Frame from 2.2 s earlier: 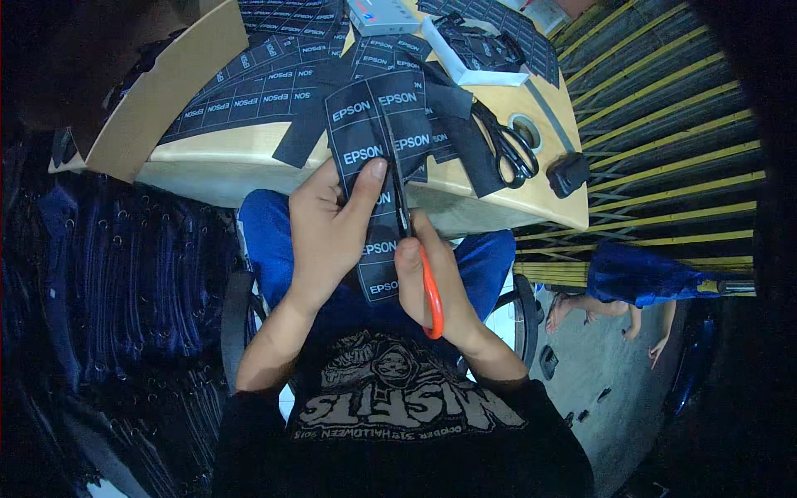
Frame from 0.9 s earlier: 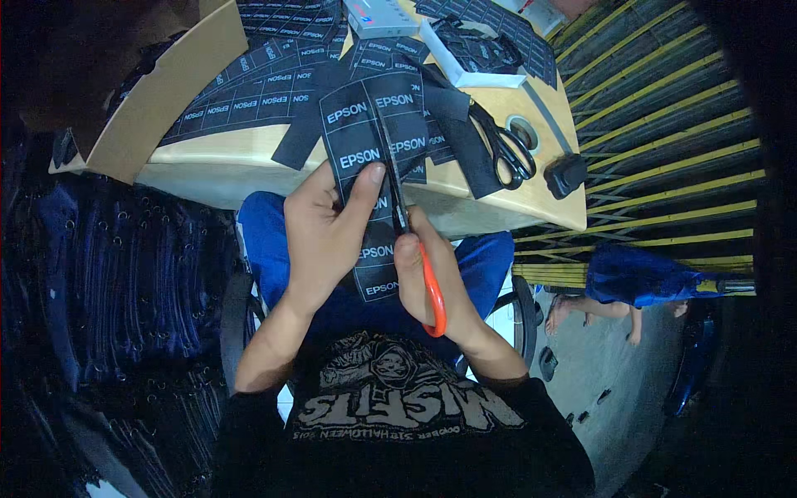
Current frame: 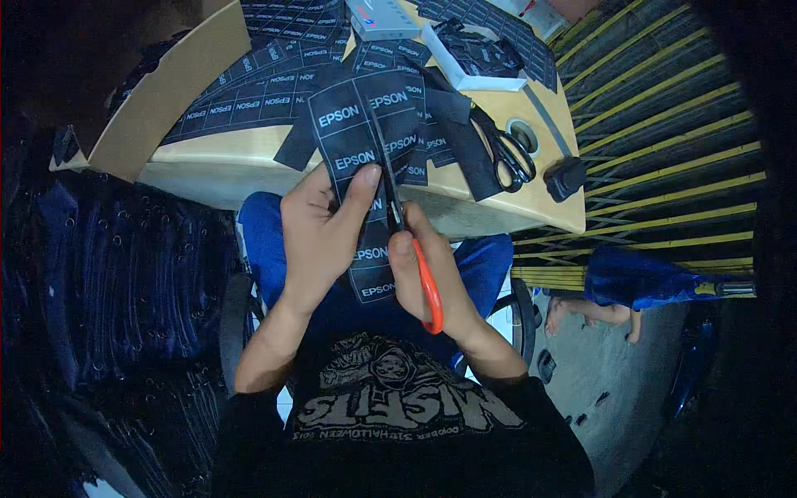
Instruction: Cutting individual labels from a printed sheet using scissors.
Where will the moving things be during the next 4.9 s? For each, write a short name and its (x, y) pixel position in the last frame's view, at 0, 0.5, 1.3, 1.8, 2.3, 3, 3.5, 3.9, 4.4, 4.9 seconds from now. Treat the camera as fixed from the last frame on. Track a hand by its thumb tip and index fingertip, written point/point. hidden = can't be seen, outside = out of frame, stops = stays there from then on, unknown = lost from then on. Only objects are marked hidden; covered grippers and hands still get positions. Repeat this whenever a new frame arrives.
left hand: (372, 171)/(377, 162) (346, 135)/(364, 143) (373, 134)/(374, 123) (372, 134)/(374, 125) (370, 137)/(371, 124) (369, 140)/(370, 123) (339, 119)/(356, 125) (344, 120)/(355, 120) (348, 126)/(358, 120) (348, 127)/(360, 119)
right hand: (384, 234)/(396, 229) (394, 236)/(396, 226) (388, 243)/(397, 220) (389, 236)/(394, 215) (384, 237)/(396, 226) (386, 234)/(395, 218) (383, 240)/(390, 231) (372, 248)/(386, 226) (369, 246)/(383, 222) (370, 238)/(389, 227)

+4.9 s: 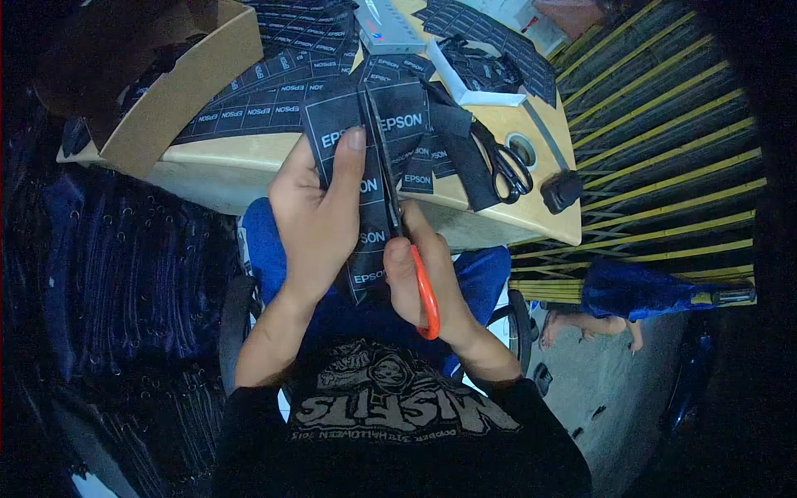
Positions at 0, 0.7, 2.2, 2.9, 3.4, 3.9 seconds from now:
orange-handled scissors: (398, 232) (397, 226) (401, 214) (401, 202) stops
left hand: (356, 136)/(367, 129) (358, 133)/(367, 128) (364, 145)/(373, 140) (364, 143)/(373, 139) (354, 113)/(362, 113) (360, 113)/(364, 116)
right hand: (373, 241)/(391, 232) (372, 234)/(389, 230) (378, 218)/(389, 209) (378, 209)/(387, 199) (372, 220)/(388, 209) (371, 221)/(389, 210)

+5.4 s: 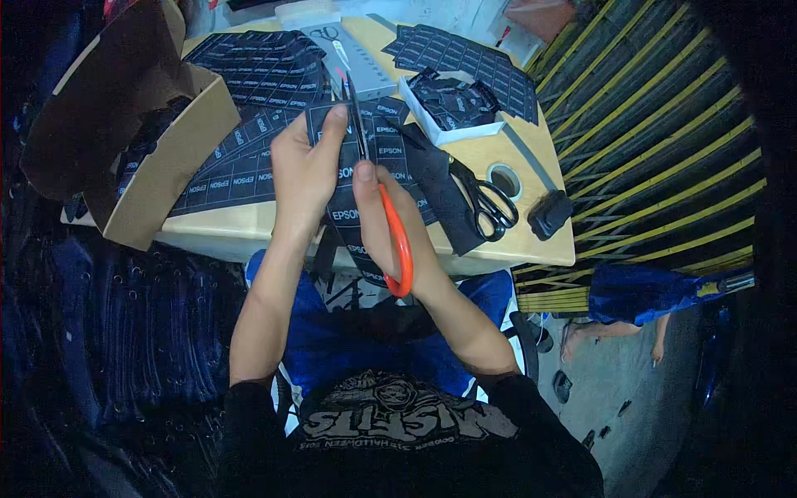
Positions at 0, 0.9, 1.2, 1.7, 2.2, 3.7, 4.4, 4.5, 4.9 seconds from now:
orange-handled scissors: (367, 164) (366, 137) (378, 138) (464, 147) (487, 187) (464, 294) (452, 332) (455, 335) (457, 343)
black EPSON label strip: (345, 193) (342, 174) (340, 174) (319, 186) (389, 231) (375, 227) (422, 251) (426, 254) (429, 266)
left hand: (341, 107)/(351, 120) (343, 97)/(351, 105) (333, 94)/(343, 103) (347, 133)/(352, 130) (393, 242)/(384, 237) (423, 247)/(423, 250) (457, 259)/(449, 240) (460, 263)/(448, 240) (464, 274)/(452, 249)
right hand: (365, 164)/(358, 192) (363, 131)/(357, 175) (380, 126)/(364, 166) (431, 144)/(431, 147) (441, 204)/(457, 181) (437, 303)/(450, 291) (421, 349)/(445, 306) (421, 356)/(445, 308) (420, 368)/(443, 313)

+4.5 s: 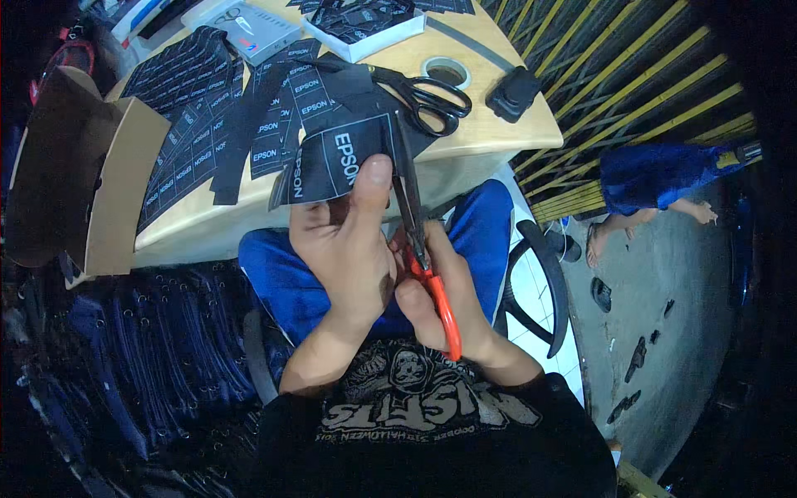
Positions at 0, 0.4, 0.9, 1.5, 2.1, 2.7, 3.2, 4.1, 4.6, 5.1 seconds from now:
black EPSON label strip: (329, 164) (324, 173) (326, 173) (324, 172) (324, 172) (319, 173) (318, 173) (324, 174) (327, 183) (327, 191)
left hand: (375, 161)/(352, 140) (372, 169)/(350, 146) (378, 172)/(355, 151) (365, 180)/(349, 146) (364, 181)/(352, 146) (350, 173)/(359, 164) (351, 180)/(360, 171) (364, 187)/(348, 144) (371, 188)/(355, 164) (381, 197)/(359, 169)
right hand: (382, 290)/(402, 226) (375, 304)/(396, 232) (376, 316)/(398, 238) (375, 314)/(397, 236) (374, 305)/(397, 238) (371, 295)/(396, 236) (372, 295)/(394, 235) (383, 333)/(392, 240) stops

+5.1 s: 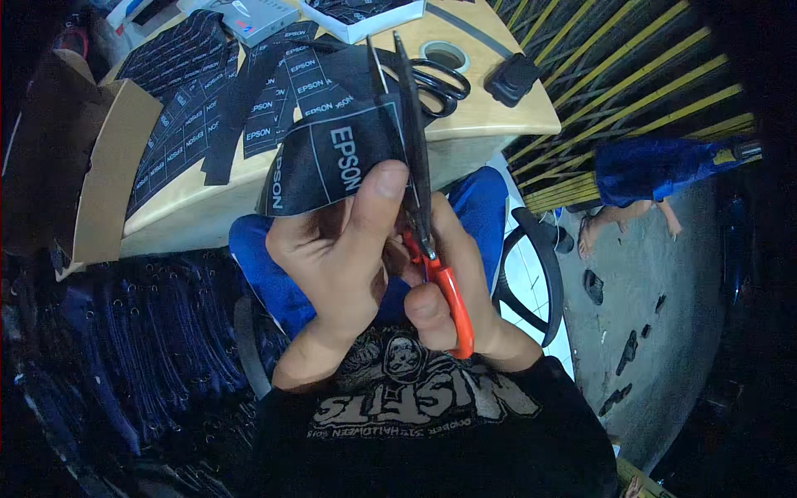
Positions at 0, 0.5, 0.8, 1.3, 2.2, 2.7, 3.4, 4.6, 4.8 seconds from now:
orange-handled scissors: (426, 245) (427, 248) (427, 247) (426, 248) (423, 246) (439, 247) (454, 226) (426, 142) (431, 108)
black EPSON label strip: (329, 159) (330, 164) (328, 164) (327, 164) (327, 166) (262, 187) (291, 216) (326, 181) (325, 162)
left hand: (386, 167)/(363, 138) (387, 168)/(367, 143) (387, 167)/(364, 141) (385, 171)/(351, 127) (382, 173)/(362, 148) (287, 204)/(267, 163) (340, 225)/(336, 212) (336, 178)/(338, 164) (337, 167)/(338, 151)
right hand: (389, 307)/(395, 215) (394, 305)/(397, 217) (381, 299)/(395, 212) (371, 284)/(395, 217) (382, 273)/(396, 228) (393, 285)/(426, 226) (405, 243)/(423, 212) (378, 156)/(389, 121) (379, 136)/(394, 101)

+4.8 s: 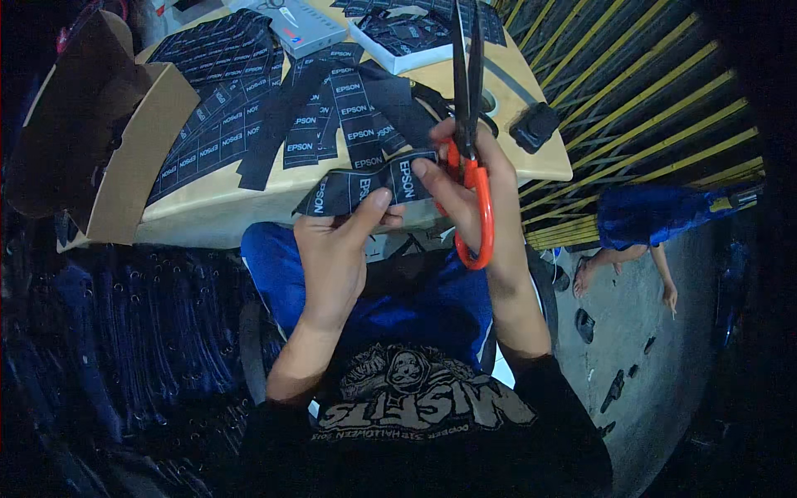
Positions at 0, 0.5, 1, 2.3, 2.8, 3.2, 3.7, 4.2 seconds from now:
orange-handled scissors: (468, 152) (492, 119) (483, 194) (451, 223) (452, 223) (449, 222) stops
black EPSON label strip: (367, 187) (380, 150) (361, 91) (388, 107) (391, 107) (388, 105) stops
left hand: (378, 193)/(380, 179) (391, 161)/(391, 145) (371, 102)/(384, 109) (411, 119)/(400, 115) (415, 121)/(403, 120) (413, 121)/(401, 119) (414, 115)/(405, 118) (409, 115)/(398, 114)
right hand: (420, 171)/(436, 141) (433, 134)/(453, 103) (442, 212)/(454, 186) (402, 244)/(422, 200) (405, 234)/(424, 198) stops

